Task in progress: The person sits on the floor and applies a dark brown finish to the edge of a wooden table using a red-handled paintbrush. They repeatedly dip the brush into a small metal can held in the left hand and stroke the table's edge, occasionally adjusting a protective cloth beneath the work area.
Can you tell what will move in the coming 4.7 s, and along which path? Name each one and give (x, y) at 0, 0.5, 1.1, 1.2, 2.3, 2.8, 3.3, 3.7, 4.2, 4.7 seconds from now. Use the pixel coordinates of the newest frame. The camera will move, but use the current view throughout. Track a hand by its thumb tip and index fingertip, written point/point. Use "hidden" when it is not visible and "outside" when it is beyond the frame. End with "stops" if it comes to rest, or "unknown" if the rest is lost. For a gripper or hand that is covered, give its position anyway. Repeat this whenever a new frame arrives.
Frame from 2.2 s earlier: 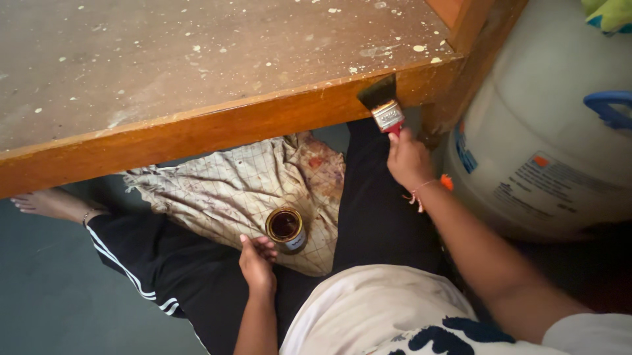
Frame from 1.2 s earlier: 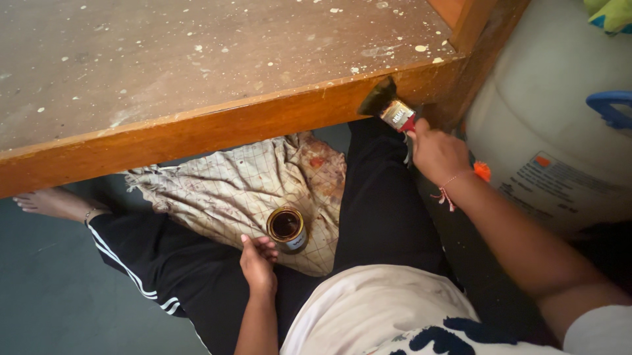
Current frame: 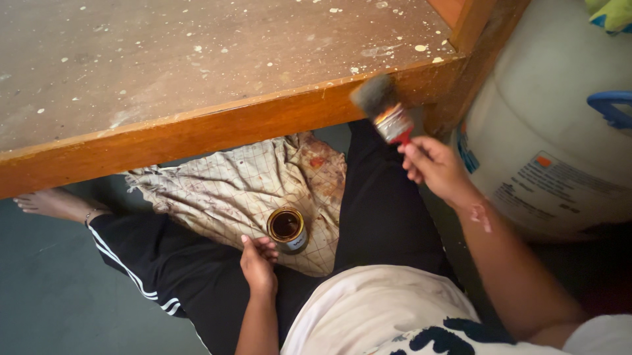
red-handled paintbrush: (395, 128) (395, 117) (406, 116) (406, 116) (394, 128) (421, 142) (392, 144) (404, 117) (379, 178) (355, 186)
left hand: (244, 239)/(266, 241) (244, 239)/(267, 241) (243, 239)/(266, 242) (243, 239)/(266, 242) (243, 239)/(266, 241) (244, 239)/(266, 242) (243, 239)/(266, 242) (245, 238)/(264, 241) (304, 253)/(251, 227) (304, 243)/(256, 220)
right hand: (410, 150)/(402, 153) (400, 136)/(402, 143) (417, 131)/(429, 133) (421, 132)/(433, 134) (399, 145)/(399, 153) (419, 161)/(427, 158) (396, 164)/(403, 162) (404, 141)/(412, 140) (385, 194)/(396, 196) (373, 212)/(364, 206)

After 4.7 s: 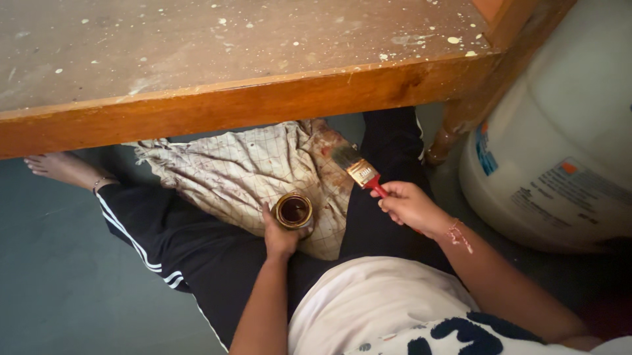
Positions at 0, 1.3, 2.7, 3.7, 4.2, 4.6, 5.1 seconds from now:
red-handled paintbrush: (366, 177) (343, 218) (323, 212) (326, 206) stops
left hand: (308, 230)/(262, 204) (308, 234)/(276, 199) (311, 235)/(281, 199) (312, 232)/(272, 199) stops
right hand: (382, 204)/(373, 198) (370, 231)/(360, 216) (340, 210)/(345, 201) (352, 204)/(351, 193) (355, 204)/(362, 196) (351, 207)/(361, 201) (351, 211)/(359, 204)

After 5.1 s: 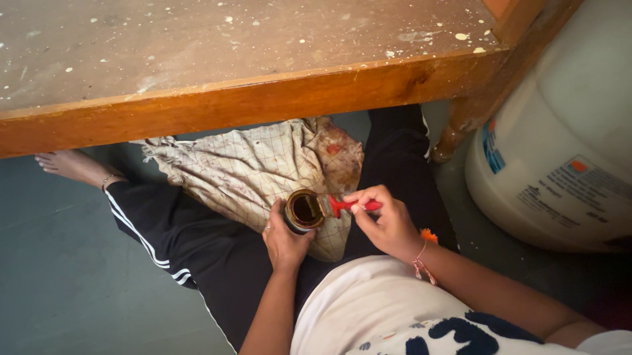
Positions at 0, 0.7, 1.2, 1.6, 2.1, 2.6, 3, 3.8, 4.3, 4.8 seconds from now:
red-handled paintbrush: (334, 205) (343, 193) (402, 137) (451, 112) (418, 133) (422, 126) (423, 133) (419, 123) (395, 141) (383, 120)
right hand: (357, 209)/(365, 203) (384, 187)/(381, 190) (456, 144)/(451, 147) (470, 140)/(489, 148) (413, 165)/(415, 150) (414, 157)/(419, 140) (423, 163)/(427, 150) (422, 157)/(426, 142) (394, 167)/(397, 155) (379, 149)/(381, 138)

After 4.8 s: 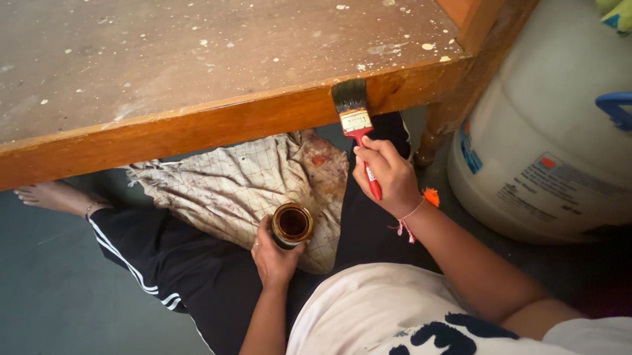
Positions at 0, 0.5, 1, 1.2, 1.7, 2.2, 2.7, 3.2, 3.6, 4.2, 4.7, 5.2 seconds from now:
red-handled paintbrush: (358, 131) (373, 136) (373, 148) (394, 135) (390, 145) (401, 126) (383, 165) (381, 136) (425, 120) (507, 99) (286, 180) (374, 117)
right hand: (358, 159)/(358, 148) (378, 168)/(379, 159) (370, 177)/(371, 165) (399, 167)/(398, 153) (388, 171)/(389, 160) (399, 155)/(401, 143) (387, 180)/(391, 171) (384, 148)/(394, 147) (428, 133)/(441, 135) (509, 117)/(519, 128) (298, 196)/(301, 190) (380, 132)/(391, 129)

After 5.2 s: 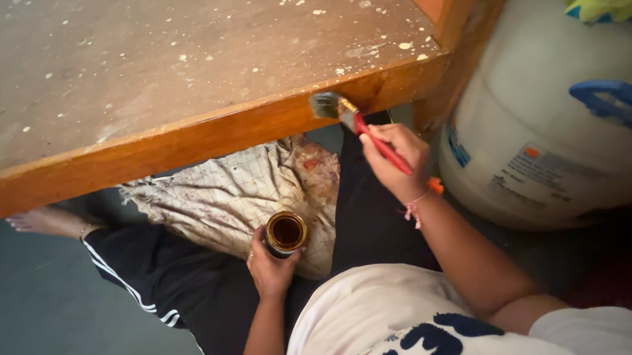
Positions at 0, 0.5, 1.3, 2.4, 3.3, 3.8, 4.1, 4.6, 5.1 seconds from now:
red-handled paintbrush: (357, 121) (405, 104) (419, 108) (413, 119) (328, 156) (371, 143) (433, 124) (420, 114) (410, 111)
right hand: (363, 135)/(373, 132) (410, 115)/(424, 114) (414, 137)/(418, 136) (416, 139)/(426, 136) (328, 178)/(336, 170) (375, 157)/(384, 152) (436, 139)/(446, 139) (417, 141)/(420, 139) (419, 124)/(430, 122)

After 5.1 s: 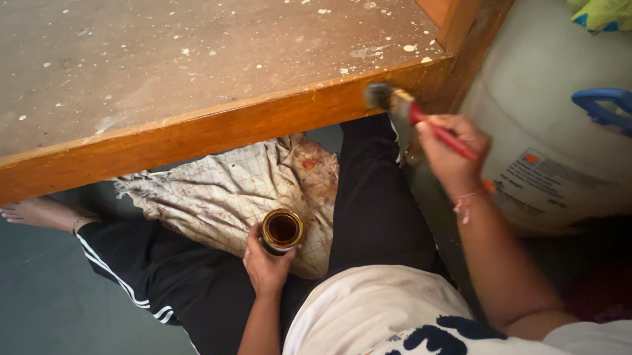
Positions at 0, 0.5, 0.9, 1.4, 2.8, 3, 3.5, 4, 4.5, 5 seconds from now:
red-handled paintbrush: (413, 110) (492, 78) (294, 172) (475, 93) (328, 166) (407, 134) (381, 134) (434, 110) (372, 124) (420, 100)
right hand: (421, 124)/(432, 122) (490, 99)/(499, 102) (309, 186)/(319, 181) (476, 107)/(488, 113) (334, 183)/(340, 178) (408, 150)/(414, 149) (383, 154)/(393, 149) (441, 123)/(452, 122) (374, 146)/(386, 142) (429, 112)/(440, 111)

